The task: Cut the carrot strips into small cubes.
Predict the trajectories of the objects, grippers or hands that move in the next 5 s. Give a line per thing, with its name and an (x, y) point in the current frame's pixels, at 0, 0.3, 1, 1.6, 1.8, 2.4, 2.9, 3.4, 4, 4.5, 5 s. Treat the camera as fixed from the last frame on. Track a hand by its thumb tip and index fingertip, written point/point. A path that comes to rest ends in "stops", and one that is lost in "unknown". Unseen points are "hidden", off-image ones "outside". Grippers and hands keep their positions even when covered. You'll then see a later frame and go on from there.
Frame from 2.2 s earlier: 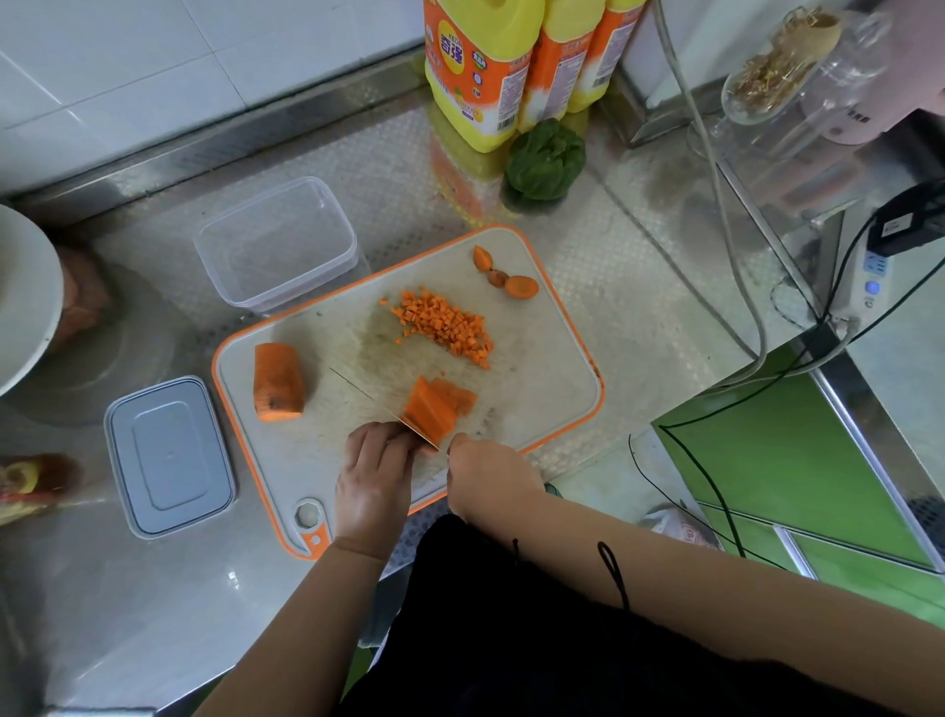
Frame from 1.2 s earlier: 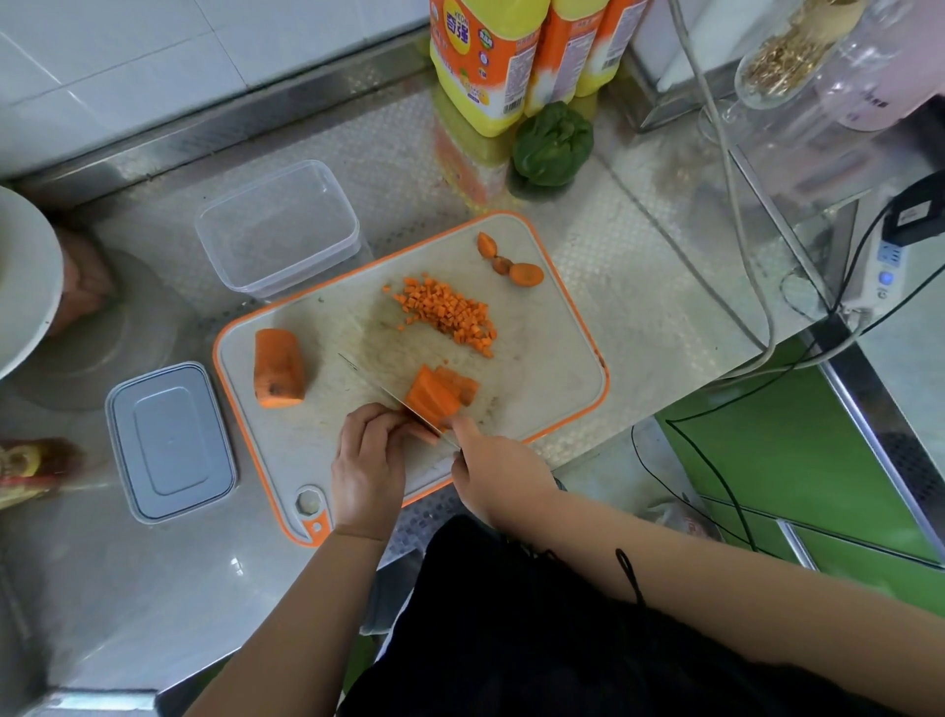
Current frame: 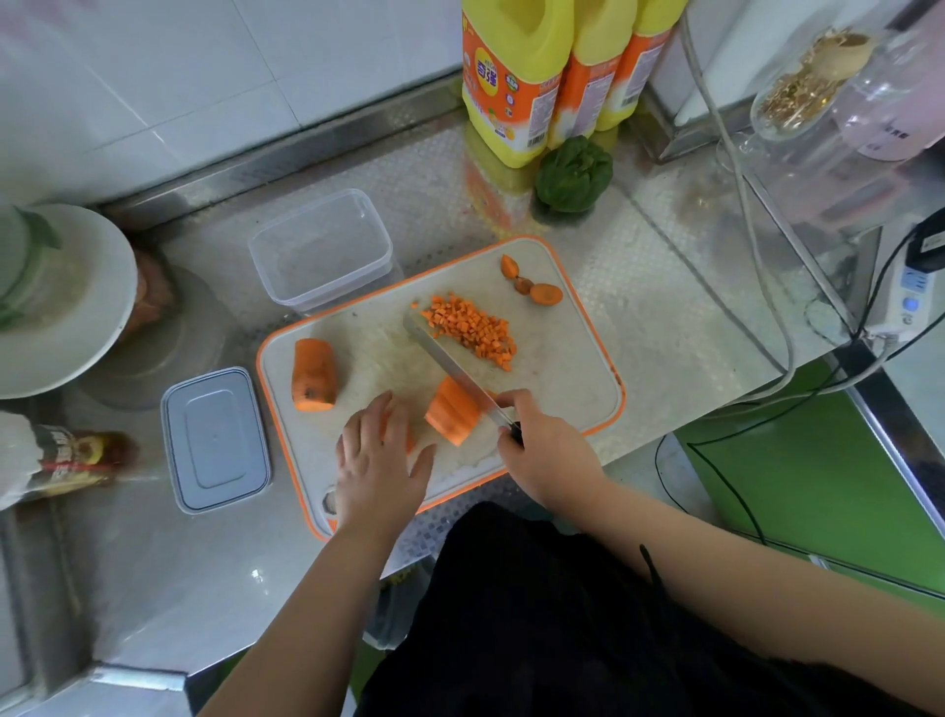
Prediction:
steel cleaver with black handle: (470, 381) (495, 363) (507, 361) (499, 372) (496, 372) (499, 372) (507, 363) (519, 362) (514, 368) (506, 371) (504, 366)
thick rectangular carrot slab: (449, 417) (459, 419) (464, 419) (466, 424) (461, 428) (461, 447) (459, 455) stops
rounded carrot side piece: (402, 435) hidden hidden hidden hidden (415, 414) stops
carrot slices / strips: (459, 402) (469, 401) (468, 401) (468, 401) (462, 400) (453, 403) (461, 406) (473, 403) (467, 407) (461, 415) (420, 383)
left hand: (429, 447)/(404, 407) (451, 431)/(466, 369) (464, 426)/(457, 386) (452, 443)/(448, 416) (448, 449)/(450, 426) (448, 486)/(446, 454) (460, 434)/(450, 401) (485, 421)/(475, 379) (469, 420)/(469, 383) (454, 428)/(456, 408) (417, 390)/(407, 370)
right hand: (503, 426)/(497, 399) (523, 412)/(523, 385) (543, 407)/(540, 381) (537, 415)/(532, 391) (536, 414)/(530, 391) (536, 412)/(532, 390) (542, 405)/(538, 382) (552, 403)/(550, 383) (550, 408)/(546, 387) (537, 412)/(540, 387) (534, 406)/(536, 386)

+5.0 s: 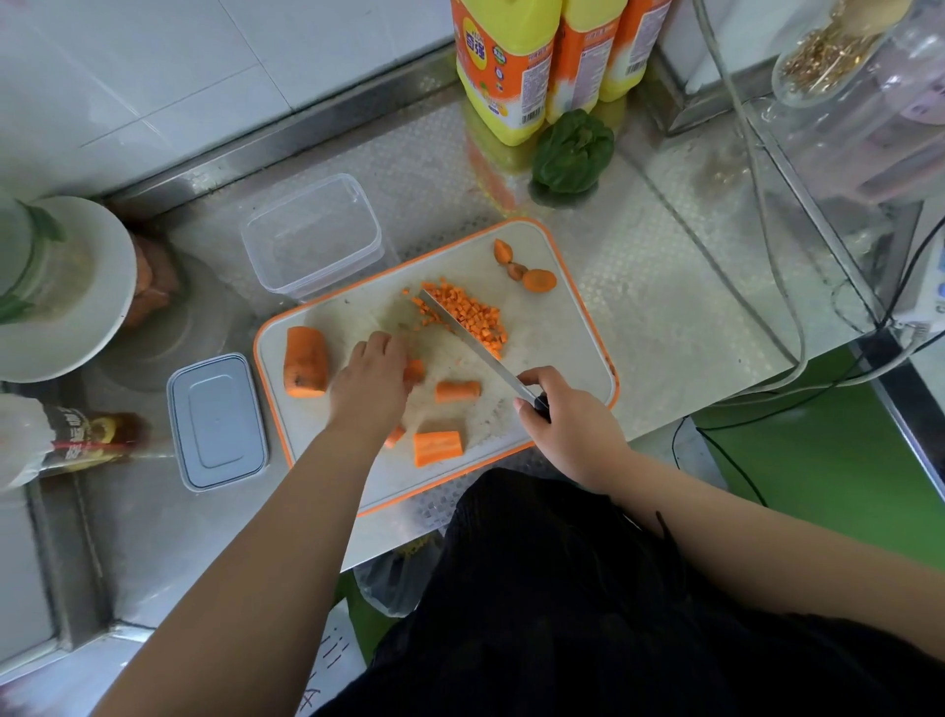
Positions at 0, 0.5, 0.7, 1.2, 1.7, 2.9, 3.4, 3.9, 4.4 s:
steel cleaver with black handle: (489, 356) (491, 347) (487, 346) (478, 349) (481, 344) (483, 326) (476, 350) (467, 363) (463, 361)
carrot slices / strips: (409, 371) (391, 375) (391, 375) (404, 370) (414, 378) (464, 386) stops
narrow carrot slice: (458, 390) (465, 391) (465, 397) (406, 363) hidden hidden hidden hidden hidden
left hand: (407, 378)/(397, 357) (458, 402)/(448, 379) (452, 424)/(447, 396) (411, 385)/(402, 343) (407, 387)/(404, 359) (475, 388)/(462, 362) (479, 408)/(449, 370) (449, 382)/(444, 384) (439, 397)/(453, 385)
right hand: (517, 397)/(522, 377) (519, 390)/(523, 370) (515, 388)/(519, 369) (510, 390)/(513, 371) (510, 385)/(514, 367) (512, 367)/(514, 357) (508, 379)/(510, 368) (505, 387)/(515, 391) (504, 383)/(513, 388)

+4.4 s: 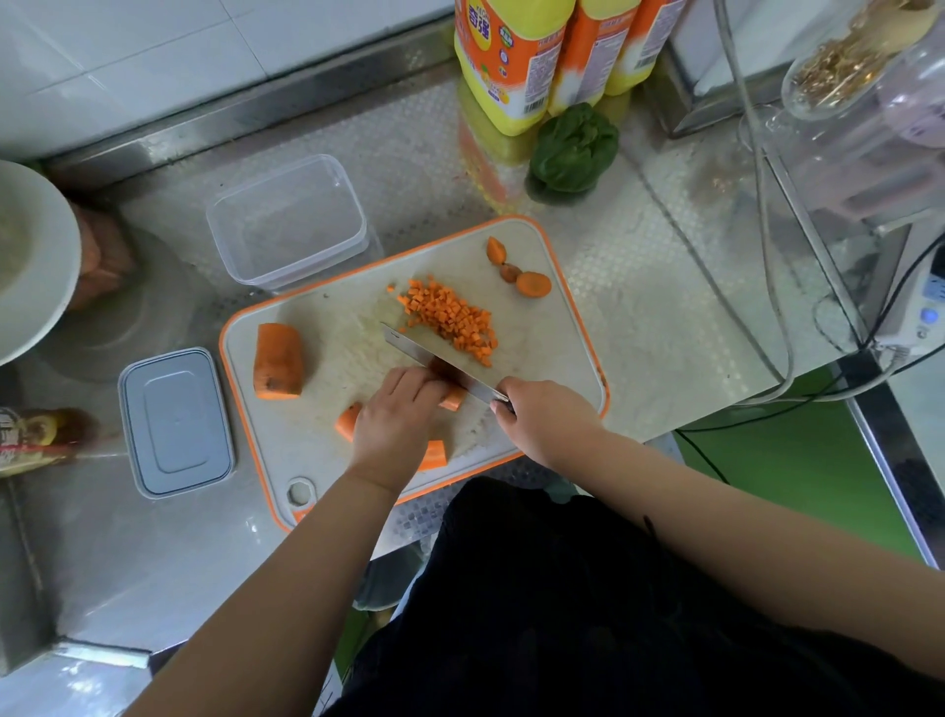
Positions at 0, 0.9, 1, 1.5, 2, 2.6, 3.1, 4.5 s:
steel cleaver with black handle: (452, 368) (438, 364) (439, 356) (435, 365) (426, 362) (431, 368) (429, 377) (479, 323)
left hand: (424, 403)/(440, 392) (424, 394)/(437, 393) (424, 395)/(437, 393) (422, 393)/(434, 390) (415, 387)/(424, 387) (413, 391)/(422, 387) (409, 396)/(421, 391) (426, 420)/(436, 371)
right hand: (495, 393)/(503, 398) (486, 398)/(490, 396) (479, 395)/(488, 394) (481, 394)/(495, 397) (479, 402)/(480, 403) (470, 396)/(489, 404) (483, 403)/(487, 407) (508, 369)/(534, 390)

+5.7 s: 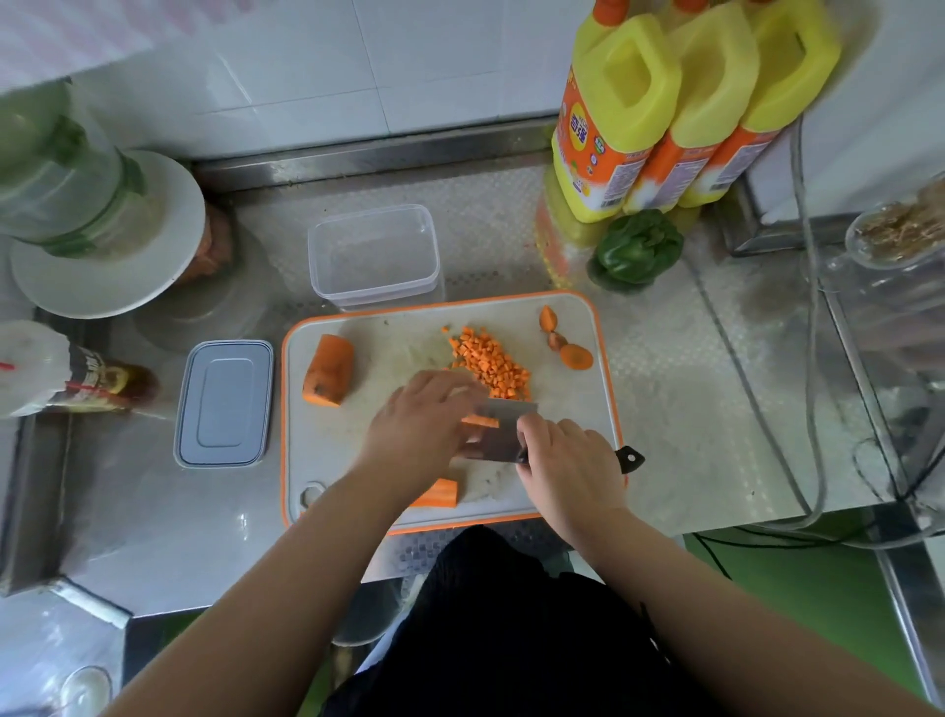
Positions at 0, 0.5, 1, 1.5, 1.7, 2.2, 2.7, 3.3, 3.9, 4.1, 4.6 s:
steel cleaver with black handle: (502, 432) (523, 402) (505, 385) (485, 410) (475, 415) (471, 417) (473, 410) (463, 400) (462, 391) (469, 390) (454, 395)
carrot slices / strips: hidden (452, 427) (454, 425) (447, 431) (446, 431) (443, 430) (448, 426) (437, 414) (435, 418) (433, 421) (440, 412)
left hand: (468, 426)/(479, 394) (442, 374)/(445, 371) (451, 421)/(441, 403) (412, 473)/(433, 416) (432, 447)/(440, 405) (418, 444)/(437, 401) (459, 439)/(435, 401) (442, 426)/(431, 410) (444, 415)/(442, 416) stops
right hand: (532, 468)/(538, 444) (568, 451)/(579, 430) (538, 428)/(543, 415) (518, 450)/(520, 445) (506, 458)/(510, 454) (498, 458)/(507, 460) (492, 454)/(504, 459) (490, 436)/(492, 421) (483, 431)/(496, 446) (492, 430)/(503, 444) (478, 433)/(490, 447)

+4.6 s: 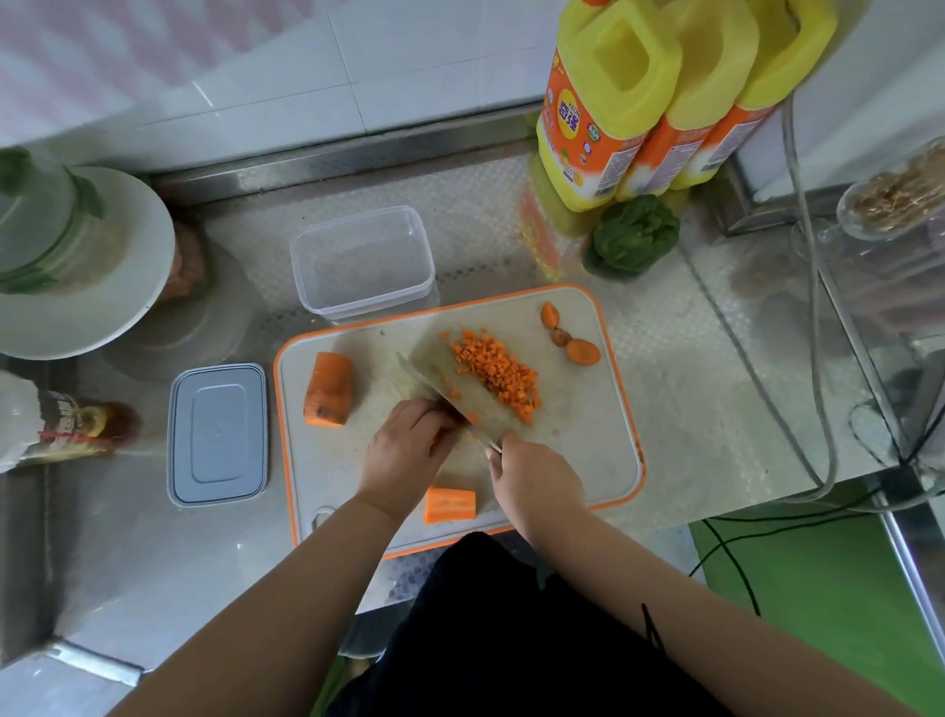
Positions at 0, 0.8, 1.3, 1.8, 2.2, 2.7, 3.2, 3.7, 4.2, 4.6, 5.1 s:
steel cleaver with black handle: (462, 404) (455, 405) (453, 421) (448, 420) (446, 420) (439, 405) (438, 418) (432, 410) (428, 411) stops
carrot slices / strips: (450, 423) (436, 442) (447, 443) (439, 437) (441, 433) (447, 419) (447, 418) stops
left hand: (452, 423)/(448, 425) (446, 427)/(440, 432) (446, 431)/(443, 433) (445, 446)/(428, 433) (437, 443)/(425, 431) (436, 435)/(430, 437) (433, 436)/(431, 436) (428, 435)/(427, 436) (426, 435)/(427, 437) (419, 437)/(421, 437) (417, 435)/(422, 437)
right hand: (492, 442)/(505, 454) (486, 439)/(503, 456) (497, 465)/(504, 476) (483, 462)/(496, 471) (482, 460)/(496, 467) (472, 444)/(486, 457) (475, 455)/(488, 465) (466, 453)/(479, 459) (457, 448)/(472, 461) (466, 449)/(481, 459) (454, 452)/(469, 462)

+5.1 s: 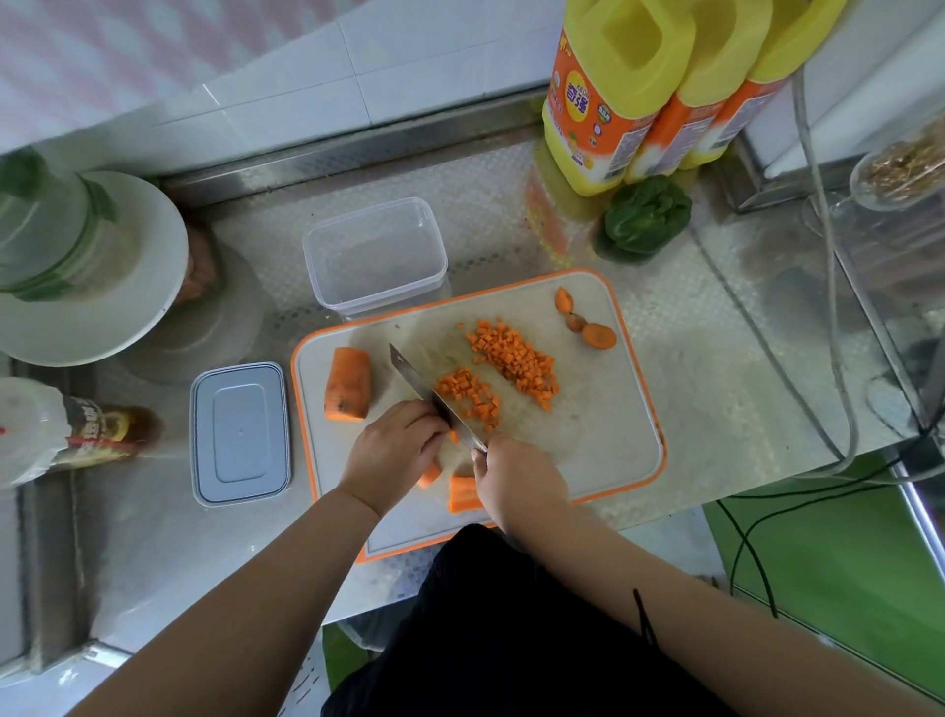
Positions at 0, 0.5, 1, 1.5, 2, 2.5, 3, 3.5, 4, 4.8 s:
steel cleaver with black handle: (444, 404) (474, 375) (538, 360) (500, 427) (487, 431) (522, 375) (518, 369) (556, 401) (593, 395) (597, 405)
pile of diced carrot: (514, 358) (514, 358) (514, 358) (514, 358) (514, 358) (529, 356) (536, 354) (545, 361) stops
left hand: (439, 426)/(443, 428) (440, 431)/(453, 417) (468, 427)/(477, 418) (396, 434)/(405, 423) (456, 479)/(439, 459) (487, 509)/(474, 471) (476, 475)/(459, 455) (481, 451)/(494, 370) (499, 422)/(533, 341) (584, 414)/(638, 352)
right hand: (477, 441)/(491, 451) (497, 420)/(513, 444) (543, 399)/(566, 431) (543, 449)/(575, 465) (526, 455)/(560, 468) (554, 410)/(579, 432) (539, 399)/(566, 418) (583, 433)/(606, 410) (630, 426)/(642, 413) (670, 434)/(664, 424)

